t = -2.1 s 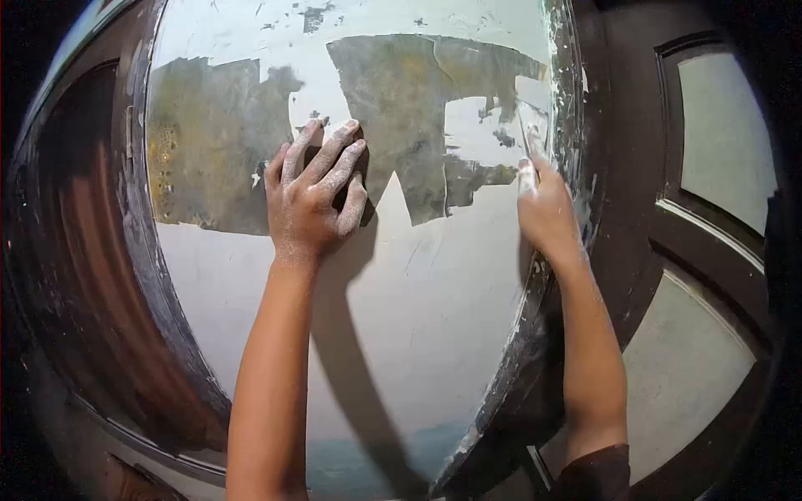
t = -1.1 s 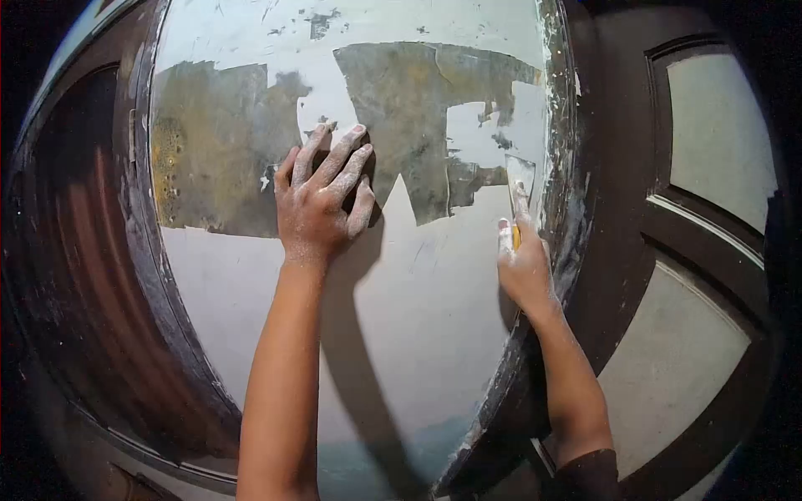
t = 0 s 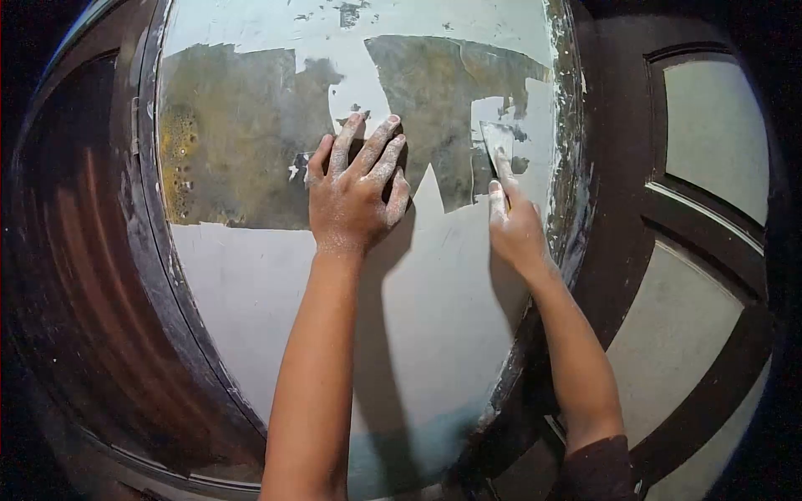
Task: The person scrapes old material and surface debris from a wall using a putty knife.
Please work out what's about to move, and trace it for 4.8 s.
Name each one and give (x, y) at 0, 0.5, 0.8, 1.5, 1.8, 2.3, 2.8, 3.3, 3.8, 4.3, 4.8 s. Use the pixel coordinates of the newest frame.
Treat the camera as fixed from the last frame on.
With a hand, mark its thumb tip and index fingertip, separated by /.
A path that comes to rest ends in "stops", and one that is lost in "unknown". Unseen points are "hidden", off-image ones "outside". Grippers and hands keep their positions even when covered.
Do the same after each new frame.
metal putty knife with yellow handle: (500, 155) (495, 158) (493, 137) (498, 130) (495, 138) (494, 148) (500, 169) (509, 156) (504, 176) (510, 164) (478, 143)
left hand: (392, 174)/(399, 143) (390, 177)/(397, 143) (390, 175)/(397, 143) (389, 175)/(397, 144) (390, 175)/(396, 143) (390, 174)/(396, 143) (387, 175)/(394, 140) (393, 178)/(395, 140) (395, 179)/(395, 140) (513, 170)/(493, 179) (483, 160)/(484, 174)
right hand: (495, 189)/(494, 171) (486, 194)/(488, 168) (486, 173)/(485, 155) (489, 173)/(493, 139) (483, 179)/(497, 140) (486, 190)/(495, 155) (495, 209)/(501, 169) (502, 194)/(506, 165) (498, 216)/(500, 193) (504, 205)/(512, 176) (506, 194)/(492, 185)

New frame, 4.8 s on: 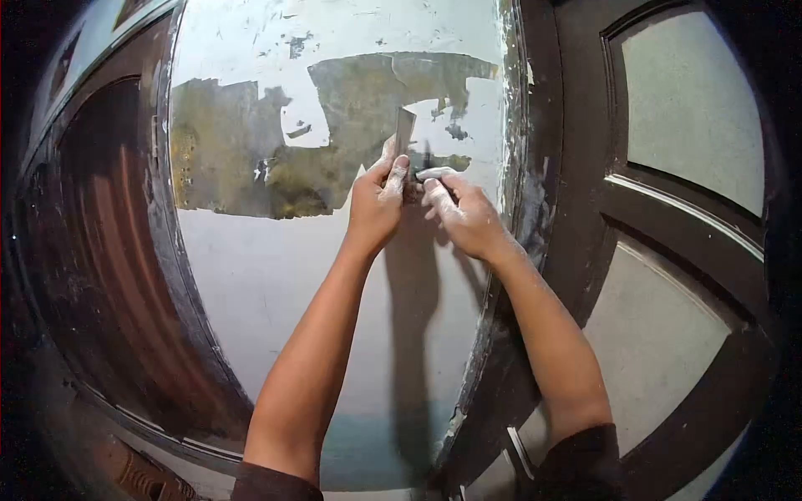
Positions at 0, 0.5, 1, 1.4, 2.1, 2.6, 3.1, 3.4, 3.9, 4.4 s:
metal putty knife with yellow handle: (402, 144) (292, 144) (290, 145) (292, 129) (275, 171) (273, 175) (270, 174) (270, 168) (267, 164) (265, 152)
left hand: (403, 158)/(414, 172) (295, 184)/(295, 141) (292, 184)/(300, 141) (287, 168)/(297, 125) (275, 218)/(281, 173) (276, 224)/(276, 173) (277, 221)/(279, 170) (276, 213)/(278, 165) (276, 203)/(275, 158) (271, 192)/(272, 146)
right hand: (426, 189)/(421, 182) (371, 124)/(375, 86) (359, 118)/(367, 81) (359, 120)/(369, 84) (362, 125)/(370, 90) (357, 118)/(366, 80) (359, 119)/(365, 80) unknown

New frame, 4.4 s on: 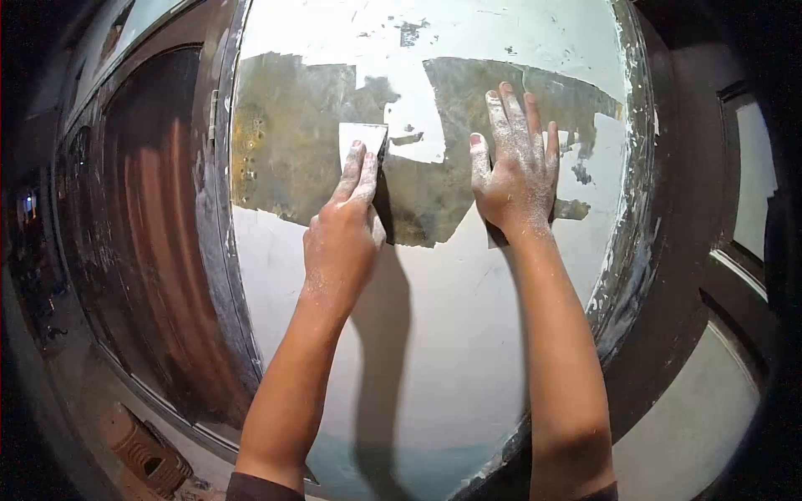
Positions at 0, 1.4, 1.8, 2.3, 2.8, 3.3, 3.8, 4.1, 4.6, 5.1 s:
metal putty knife with yellow handle: (360, 157) (359, 146) (360, 161) (364, 145) (365, 196) (364, 178) (363, 166) (364, 163) (364, 155) (365, 146)
left hand: (361, 208)/(370, 151) (359, 193)/(370, 139) (362, 210)/(371, 153) (366, 194)/(376, 138) (364, 257)/(377, 196) (368, 230)/(375, 175) (367, 218)/(376, 165) (362, 217)/(375, 162) (361, 206)/(375, 151) unknown

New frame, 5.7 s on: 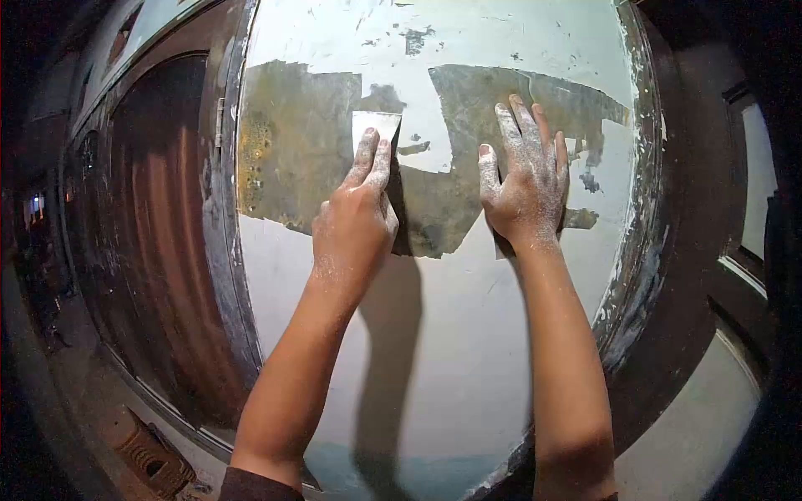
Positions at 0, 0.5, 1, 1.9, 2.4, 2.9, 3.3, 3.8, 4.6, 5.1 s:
metal putty knife with yellow handle: (372, 144) (372, 187) (371, 178) (377, 148) (377, 138) (374, 197) (376, 181) (375, 176) (377, 162) (375, 165)
left hand: (369, 192)/(381, 141) (374, 242)/(385, 187) (375, 232)/(385, 175) (374, 200)/(387, 147) (374, 193)/(386, 137) (371, 259)/(387, 199) (372, 243)/(386, 187) (378, 229)/(386, 173) (375, 215)/(390, 162) (378, 215)/(389, 161)

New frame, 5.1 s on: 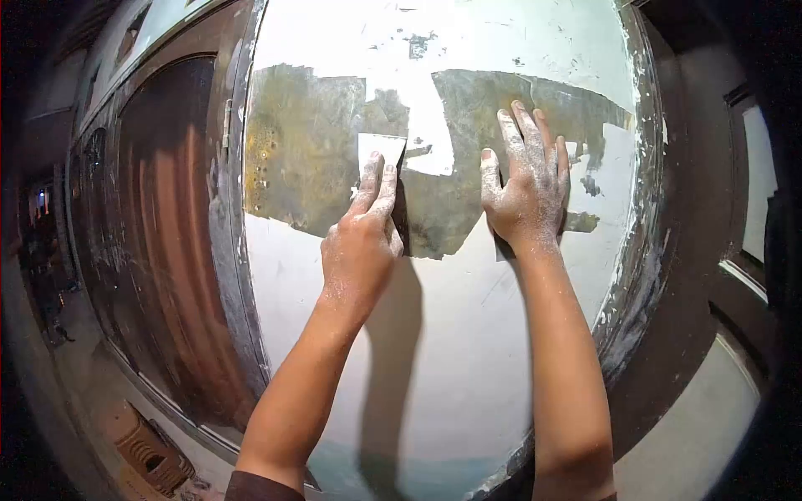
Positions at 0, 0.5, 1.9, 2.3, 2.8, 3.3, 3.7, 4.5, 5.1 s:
metal putty knife with yellow handle: (378, 168) (382, 152) (380, 198) (384, 179) (383, 173) (384, 164) (386, 156) (383, 153) (384, 139)
left hand: (381, 216)/(392, 163) (384, 203)/(395, 149) (385, 250)/(397, 201) (385, 231)/(400, 179) (387, 222)/(399, 172) (386, 211)/(400, 162) (386, 200)/(401, 155) (383, 200)/(396, 152) (385, 180)/(398, 138)

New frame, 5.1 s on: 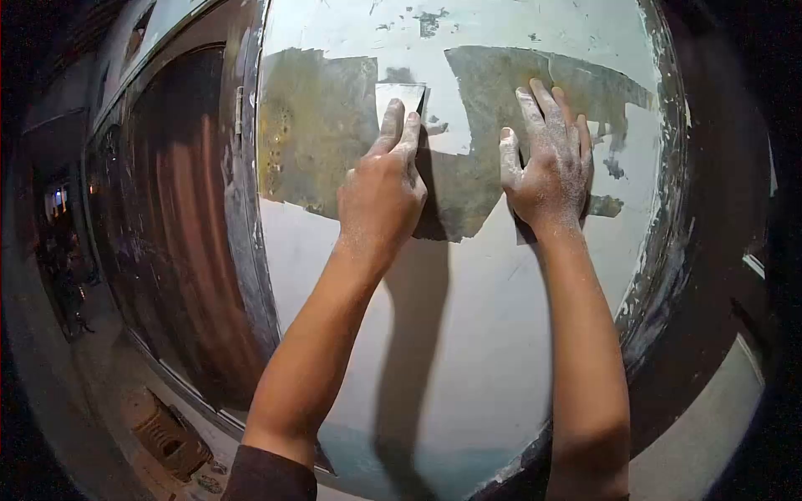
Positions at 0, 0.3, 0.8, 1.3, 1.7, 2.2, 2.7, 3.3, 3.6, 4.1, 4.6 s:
metal putty knife with yellow handle: (397, 118) (395, 115) (393, 112) (390, 109) (386, 107) (384, 103) (373, 112) (358, 112) (354, 112) (357, 107) (356, 102)
left hand: (400, 160)/(412, 117) (394, 157)/(408, 115) (390, 155)/(406, 114) (388, 150)/(403, 109) (385, 146)/(399, 106) (385, 142)/(400, 105) (376, 151)/(388, 109) (355, 154)/(370, 108) (352, 151)/(367, 108) (360, 147)/(370, 104) (358, 141)/(371, 101)

